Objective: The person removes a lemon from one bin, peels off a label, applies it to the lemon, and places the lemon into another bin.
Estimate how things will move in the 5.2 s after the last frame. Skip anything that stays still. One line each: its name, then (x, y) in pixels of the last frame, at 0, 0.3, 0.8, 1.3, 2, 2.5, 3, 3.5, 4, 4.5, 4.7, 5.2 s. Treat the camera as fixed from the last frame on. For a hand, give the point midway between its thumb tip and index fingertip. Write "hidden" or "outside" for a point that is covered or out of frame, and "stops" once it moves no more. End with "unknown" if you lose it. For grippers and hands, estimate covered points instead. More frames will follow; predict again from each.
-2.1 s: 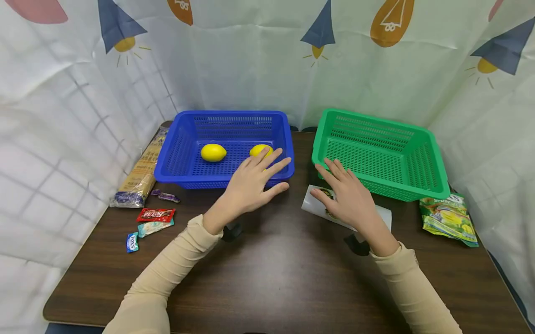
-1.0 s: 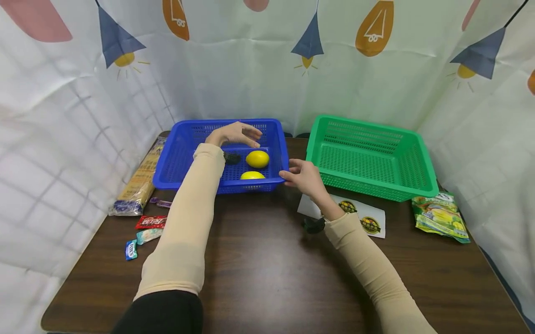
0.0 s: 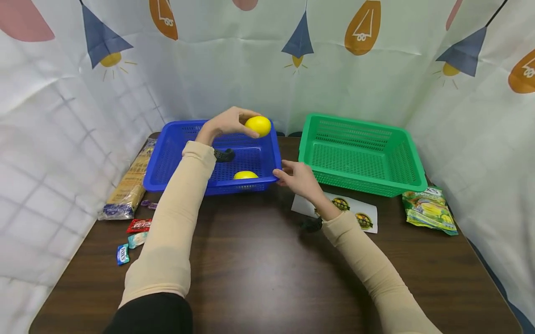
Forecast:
yellow lemon: (258, 126) (273, 129) (304, 220) (306, 227) (307, 225) (308, 225) (307, 226) (308, 226) (307, 225) (306, 225) (306, 226) (302, 222)
black and gold label sticker: hidden (310, 196) (310, 196) (310, 196) (312, 192) (312, 224) (308, 225) (308, 224) (307, 220) (305, 222) (305, 224) (300, 220)
left hand: (252, 126) (269, 131) (300, 222) (303, 230) (297, 223) (297, 221) (301, 219) (301, 222) (303, 226) (303, 230) (302, 231) (299, 224)
right hand: (268, 165) (283, 169) (305, 196) (303, 196) (310, 192) (306, 219) (302, 219) (303, 223) (301, 219) (299, 219) (298, 218) (291, 225)

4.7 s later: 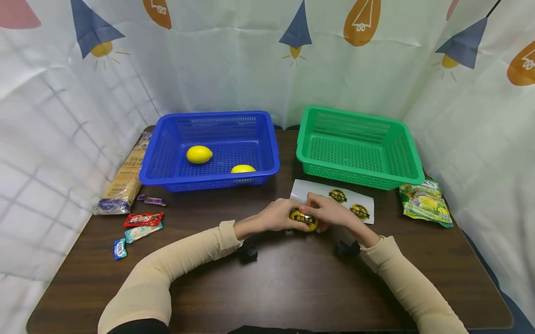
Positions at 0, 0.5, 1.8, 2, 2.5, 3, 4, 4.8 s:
yellow lemon: (304, 220) (301, 217) (333, 126) (330, 114) (326, 140) stops
black and gold label sticker: (303, 218) (299, 214) (337, 121) (333, 111) (326, 136) stops
left hand: (301, 225) (297, 218) (292, 161) (294, 158) (298, 160) (299, 162) (296, 203) (276, 225)
right hand: (297, 212) (290, 219) (323, 125) (321, 113) (320, 136) (317, 118) (302, 215) (287, 197)

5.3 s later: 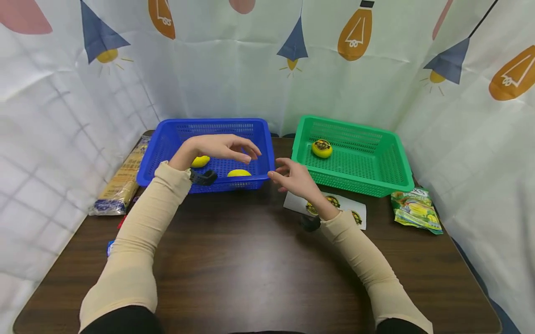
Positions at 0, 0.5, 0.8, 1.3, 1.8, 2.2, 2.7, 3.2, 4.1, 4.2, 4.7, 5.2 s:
yellow lemon: (239, 174) (239, 174) (240, 175) (243, 167) (263, 157) (296, 223) (303, 235) (306, 246) (302, 243) (300, 235) (301, 230) (299, 229)
black and gold label sticker: (312, 208) (312, 208) (312, 208) (312, 208) (312, 208) (312, 208) (312, 208) (314, 208) (322, 218) (317, 226) (305, 229) (305, 228)
left hand: (245, 159) (232, 170) (232, 177) (236, 167) (257, 155) (291, 220) (297, 233) (294, 234) (298, 247) (295, 238) (293, 234) (297, 225)
right hand: (263, 167) (262, 165) (262, 166) (262, 164) (273, 171) (302, 194) (307, 207) (309, 205) (317, 214) (311, 220) (296, 223) (296, 221)

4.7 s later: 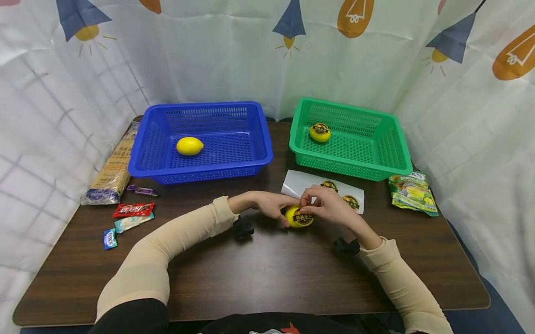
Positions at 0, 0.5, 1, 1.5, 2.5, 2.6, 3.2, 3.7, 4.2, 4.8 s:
yellow lemon: (298, 217) (297, 217) (297, 216) (296, 210) (296, 209) (297, 210) (298, 208) (323, 158) (319, 116) (309, 134)
black and gold label sticker: (303, 217) (302, 216) (301, 214) (300, 209) (298, 209) (299, 210) (300, 203) (326, 154) (324, 111) (313, 127)
left hand: (291, 221) (295, 213) (294, 214) (292, 211) (294, 214) (294, 214) (291, 203) (289, 168) (291, 148) (289, 145)
right hand: (294, 211) (293, 209) (293, 209) (289, 201) (289, 201) (289, 202) (285, 210) (311, 159) (310, 115) (301, 131)

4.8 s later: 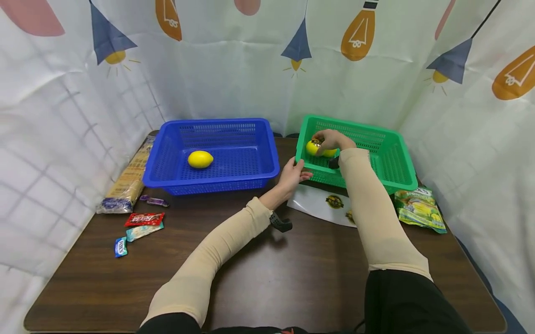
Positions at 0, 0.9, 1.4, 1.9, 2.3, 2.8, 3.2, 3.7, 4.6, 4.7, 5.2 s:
yellow lemon: (200, 160) (200, 160) (200, 160) (200, 160) (200, 160) (200, 160) (202, 161) (218, 124) (310, 228) (311, 231) (312, 235)
black and gold label sticker: (318, 141) (326, 150) stops
left hand: (295, 158) (292, 178) (278, 215) (262, 192) (216, 134) (199, 150) (195, 157) (212, 122) (307, 231) (308, 234) (310, 239)
right hand: (307, 145) (300, 136) (279, 190) (269, 169) (264, 160) (265, 161) (266, 161) (267, 163) (317, 195) (320, 198) (324, 207)

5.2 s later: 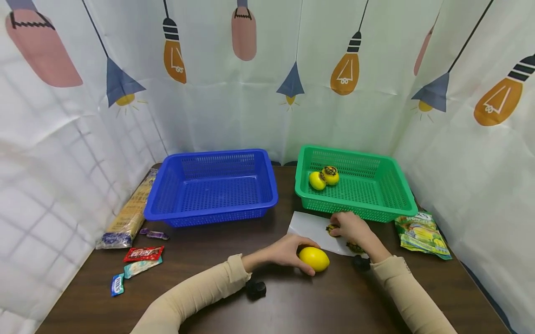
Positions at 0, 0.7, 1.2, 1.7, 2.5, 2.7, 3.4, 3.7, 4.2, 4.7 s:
black and gold label sticker: (333, 229) (333, 229) (334, 225) (319, 239) (314, 249) (315, 251) (316, 251) (314, 248) (315, 251) (313, 253)
left hand: (311, 264) (309, 258) (305, 253) (298, 246) (305, 245) (305, 247) (305, 251) stops
right hand: (325, 231) (326, 233) (325, 223) (309, 238) (304, 245) (304, 247) (309, 250) (307, 245) (300, 243) (301, 245)

